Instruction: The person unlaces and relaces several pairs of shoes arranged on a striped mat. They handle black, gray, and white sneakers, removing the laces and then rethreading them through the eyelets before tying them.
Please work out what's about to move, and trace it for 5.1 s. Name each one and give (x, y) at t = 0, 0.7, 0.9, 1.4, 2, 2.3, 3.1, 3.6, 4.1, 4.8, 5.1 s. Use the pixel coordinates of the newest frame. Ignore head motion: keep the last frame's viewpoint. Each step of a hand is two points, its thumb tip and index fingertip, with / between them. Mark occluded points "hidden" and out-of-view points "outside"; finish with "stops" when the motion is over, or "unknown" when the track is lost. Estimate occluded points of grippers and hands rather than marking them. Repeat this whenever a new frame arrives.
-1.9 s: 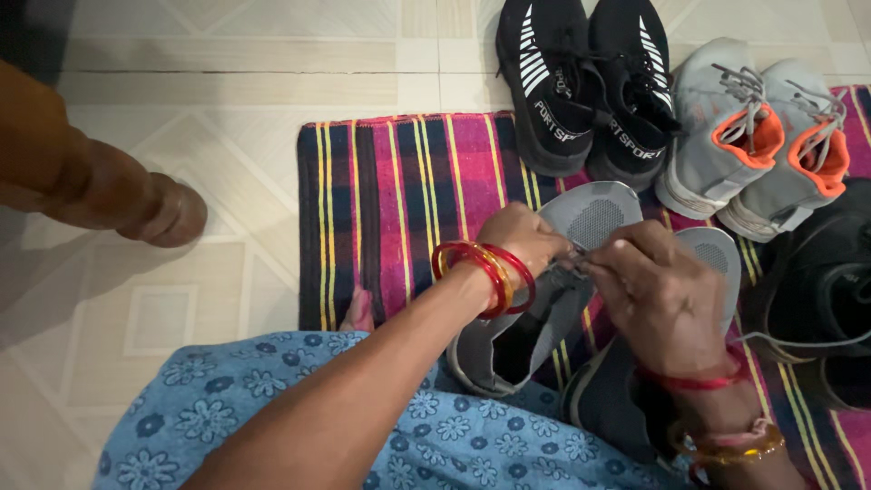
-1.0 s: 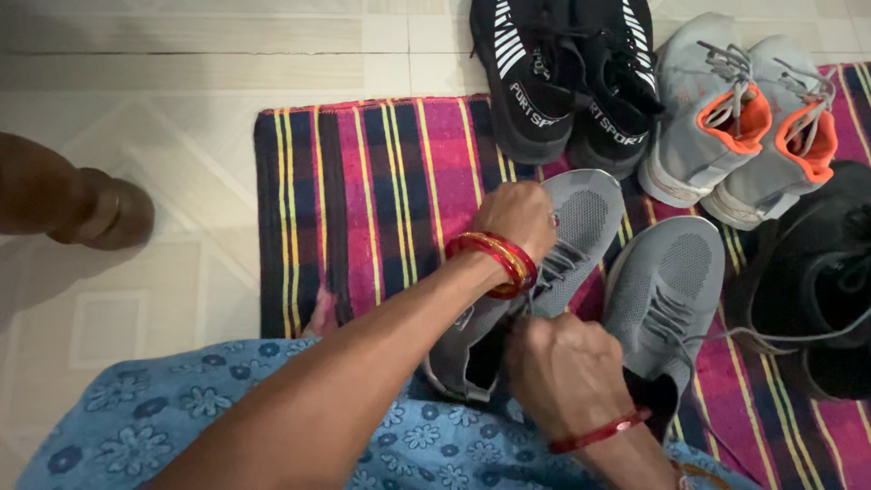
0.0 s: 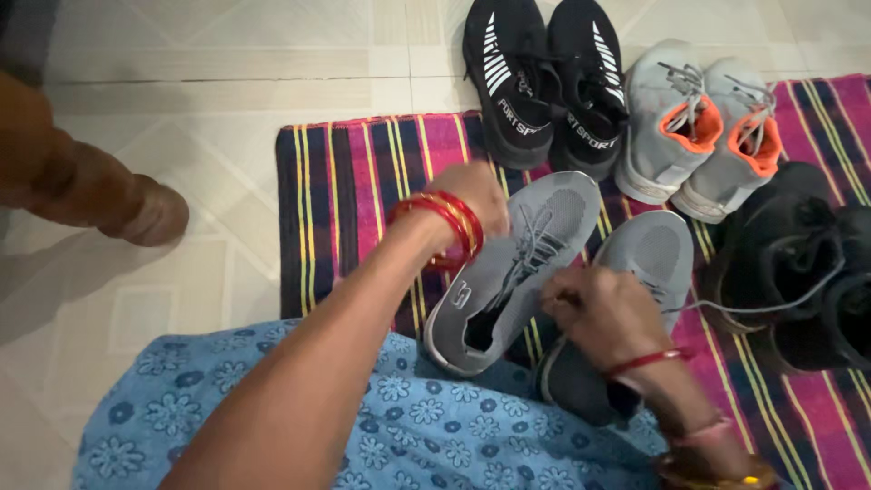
gray knit sneaker: (512, 272) (533, 271) (527, 273) (531, 264) (524, 266) (532, 259) (496, 258) stops
gray knit sneaker: (623, 310) (623, 310) (623, 310) (623, 310) (623, 310) (623, 310) (620, 331) (624, 326) (644, 362) (624, 344) (626, 337)
left hand: (504, 222)/(496, 220) (510, 288)/(505, 264) (499, 238)/(503, 243) (490, 281)/(492, 264) (480, 292)/(478, 273) (474, 295)/(477, 270) (607, 301)/(625, 293) (650, 281)/(636, 273) (645, 247)/(656, 232) (680, 293)/(634, 303) (688, 274)/(645, 293)
right hand: (557, 305)/(556, 296) (515, 300)/(563, 256) (503, 315)/(568, 250) (550, 294)/(570, 244) (539, 288)/(539, 270) (551, 271)/(563, 266) (686, 315)/(674, 291) (720, 292)/(707, 269) (624, 365)/(608, 350) (702, 387)/(695, 364) (738, 317)/(745, 322)

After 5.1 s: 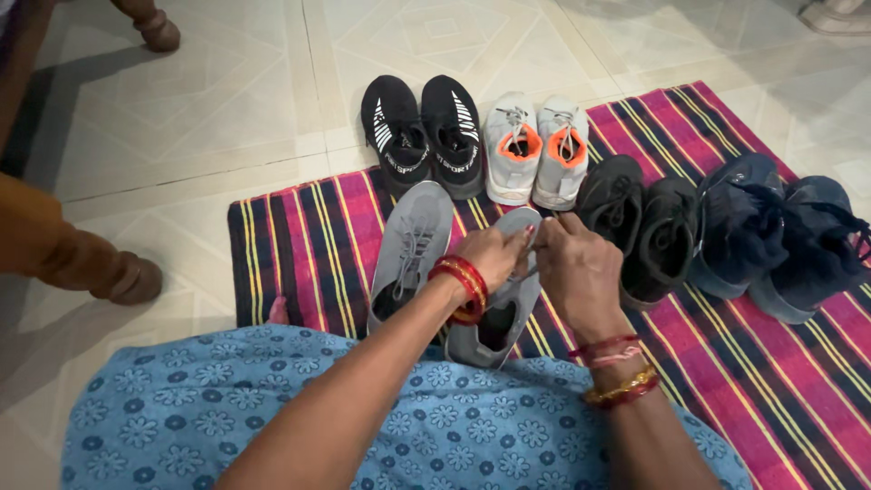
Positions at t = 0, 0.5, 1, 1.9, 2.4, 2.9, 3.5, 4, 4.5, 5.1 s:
left hand: (525, 231)/(513, 257) (520, 211)/(528, 223) (415, 224)/(424, 233) (480, 256)/(480, 260) (463, 257)/(468, 262) (463, 257)/(469, 261) (505, 251)/(507, 253) (518, 239)/(524, 234) (526, 232)/(520, 238) (510, 264)/(512, 253)
right hand: (541, 244)/(542, 245) (527, 255)/(530, 247) (593, 262)/(591, 264) (524, 273)/(531, 269) (542, 289)/(544, 287) (551, 269)/(545, 272) (527, 247)/(519, 241) (528, 246)/(521, 242) (522, 248)/(519, 243) (530, 242)/(522, 242)

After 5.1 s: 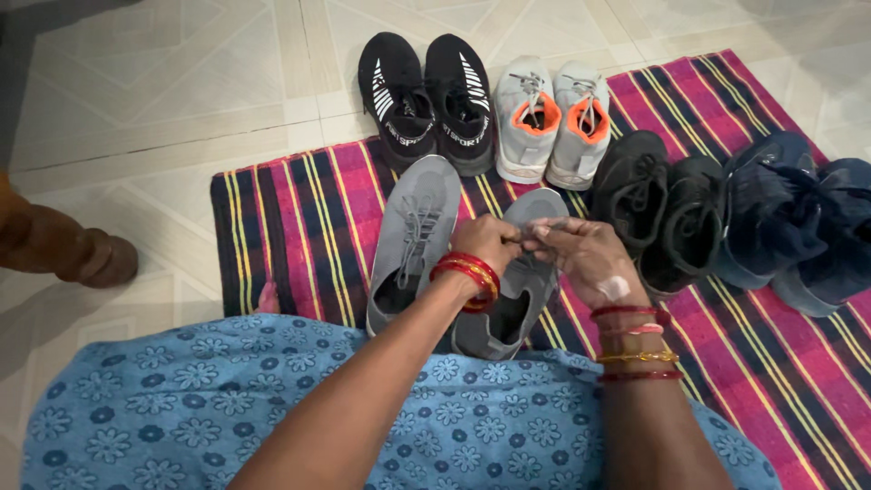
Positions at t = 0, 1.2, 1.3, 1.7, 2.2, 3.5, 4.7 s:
left hand: (519, 250)/(521, 237) (532, 218)/(530, 223) (528, 225)/(512, 229) (519, 228)/(525, 227) (539, 211)/(530, 214) (540, 189)/(531, 199) (480, 258)/(479, 250)
right hand: (544, 228)/(535, 227) (523, 237)/(548, 231) (526, 239)/(545, 234) (532, 251)/(545, 252) (515, 276)/(528, 280) (545, 255)/(538, 272) (535, 259)/(537, 252)

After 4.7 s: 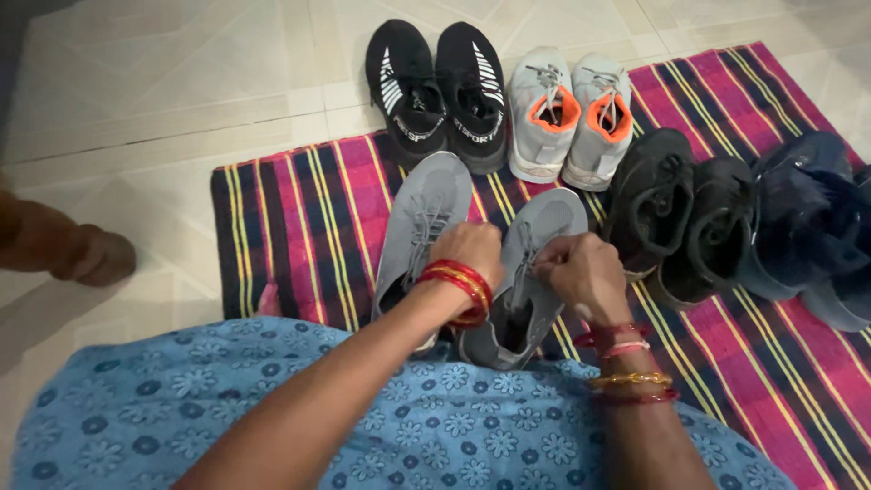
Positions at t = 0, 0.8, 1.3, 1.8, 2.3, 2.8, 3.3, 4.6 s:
gray knit sneaker: (421, 242) (417, 259) (362, 239) (269, 153) (275, 165) (271, 164) stops
gray knit sneaker: (525, 280) (524, 284) (496, 256) (373, 175) (354, 155) (337, 155) (330, 149) (330, 149)
black sneaker with white stripes: (406, 93) (406, 93) (406, 93) (406, 93) (406, 93) (406, 93) (406, 101) (406, 242)
black sneaker with white stripes: (472, 97) (472, 97) (472, 97) (472, 97) (472, 97) (472, 97) (470, 102) (466, 253)
left hand: (487, 261)/(486, 253) (382, 285)/(386, 288) (292, 266)/(310, 255) (214, 176)/(226, 172) (223, 184)/(239, 189) (227, 186)/(243, 193) (409, 155)/(411, 113) (425, 296)/(407, 278)
right hand: (544, 264)/(546, 256) (533, 315)/(558, 316) (522, 299)/(538, 295) (391, 185)/(411, 199) (369, 157)/(380, 163) (349, 153)/(361, 152) (478, 148)/(489, 118) (452, 301)/(481, 306)

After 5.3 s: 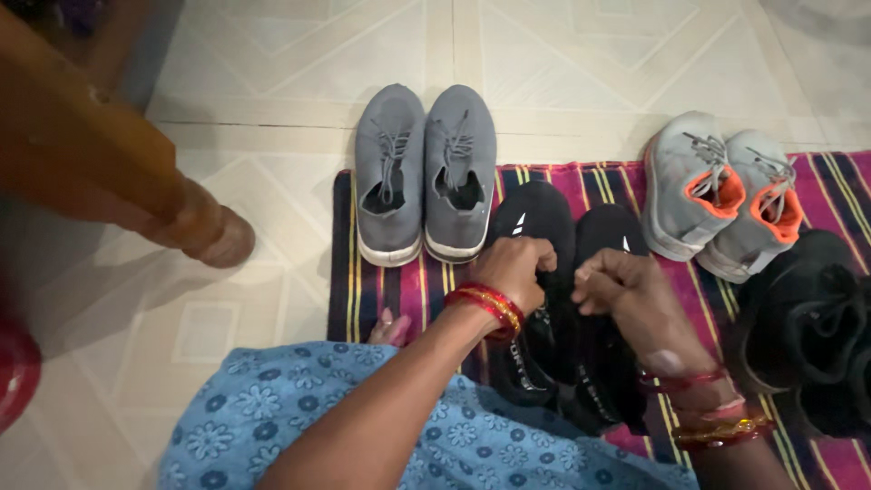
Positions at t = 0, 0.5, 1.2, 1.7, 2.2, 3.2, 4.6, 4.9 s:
left hand: (531, 284)/(550, 266) (538, 294)/(538, 274) (539, 188)/(538, 194) (512, 246)/(516, 229) (538, 284)/(540, 273) (561, 200)/(557, 213) (594, 277)/(604, 279) (604, 309)/(619, 293)
right hand: (583, 274)/(580, 283) (842, 192)/(832, 202) (572, 291)/(565, 269) (548, 300)/(554, 285) (560, 293)/(565, 287) (597, 279)/(595, 275) (651, 354)/(654, 329) (644, 322)/(649, 319)

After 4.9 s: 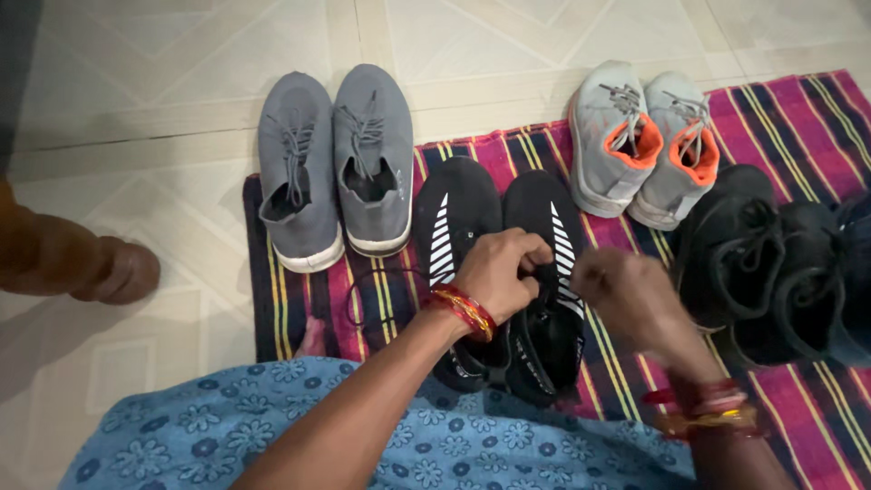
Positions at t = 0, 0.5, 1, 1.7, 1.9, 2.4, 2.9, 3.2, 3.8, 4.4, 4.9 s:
left hand: (531, 279)/(543, 261) (537, 305)/(538, 267) (537, 311)/(540, 281) (538, 262)/(536, 255) (516, 208)/(519, 208) (522, 285)/(523, 274) (526, 281)/(530, 277) (519, 247)/(512, 221) (560, 271)/(544, 270) (390, 142)/(396, 141) (507, 271)/(511, 262)
right hand: (573, 285)/(578, 282) outside/(847, 168) outside (579, 282)/(577, 254) (585, 266)/(584, 240) (547, 307)/(549, 286) (554, 297)/(556, 289) (558, 274)/(568, 266) (773, 207)/(773, 203) (601, 289)/(593, 272) (583, 264)/(577, 258)

